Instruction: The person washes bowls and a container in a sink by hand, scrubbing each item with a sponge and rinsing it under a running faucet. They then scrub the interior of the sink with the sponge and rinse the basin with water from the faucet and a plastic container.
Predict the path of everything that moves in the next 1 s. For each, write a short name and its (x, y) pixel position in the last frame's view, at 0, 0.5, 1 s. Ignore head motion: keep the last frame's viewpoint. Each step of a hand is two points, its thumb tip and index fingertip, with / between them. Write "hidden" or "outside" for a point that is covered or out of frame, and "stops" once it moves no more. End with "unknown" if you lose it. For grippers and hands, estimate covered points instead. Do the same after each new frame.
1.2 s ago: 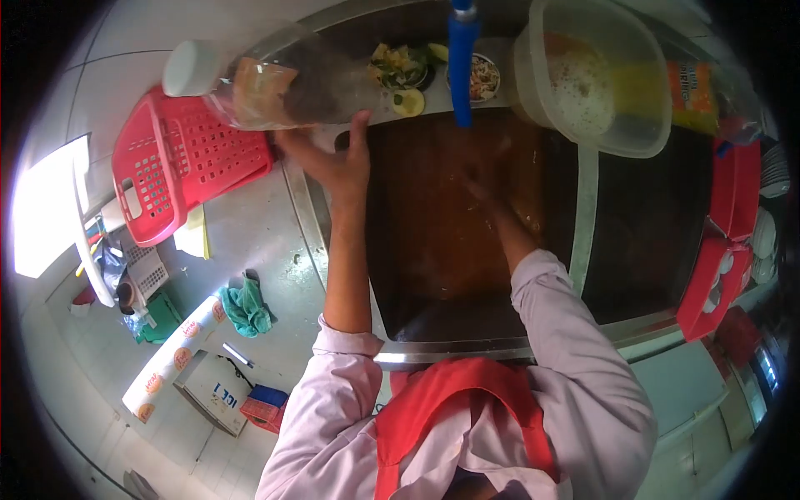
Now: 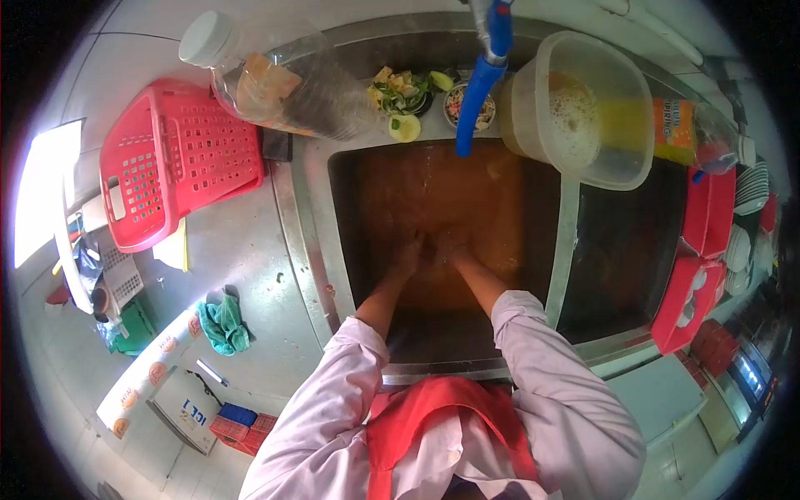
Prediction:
left hand: (420, 237)/(420, 222) (408, 225)/(400, 207) (415, 253)/(404, 235)
right hand: (438, 234)/(440, 227) (443, 235)/(449, 221) (466, 250)/(472, 228)

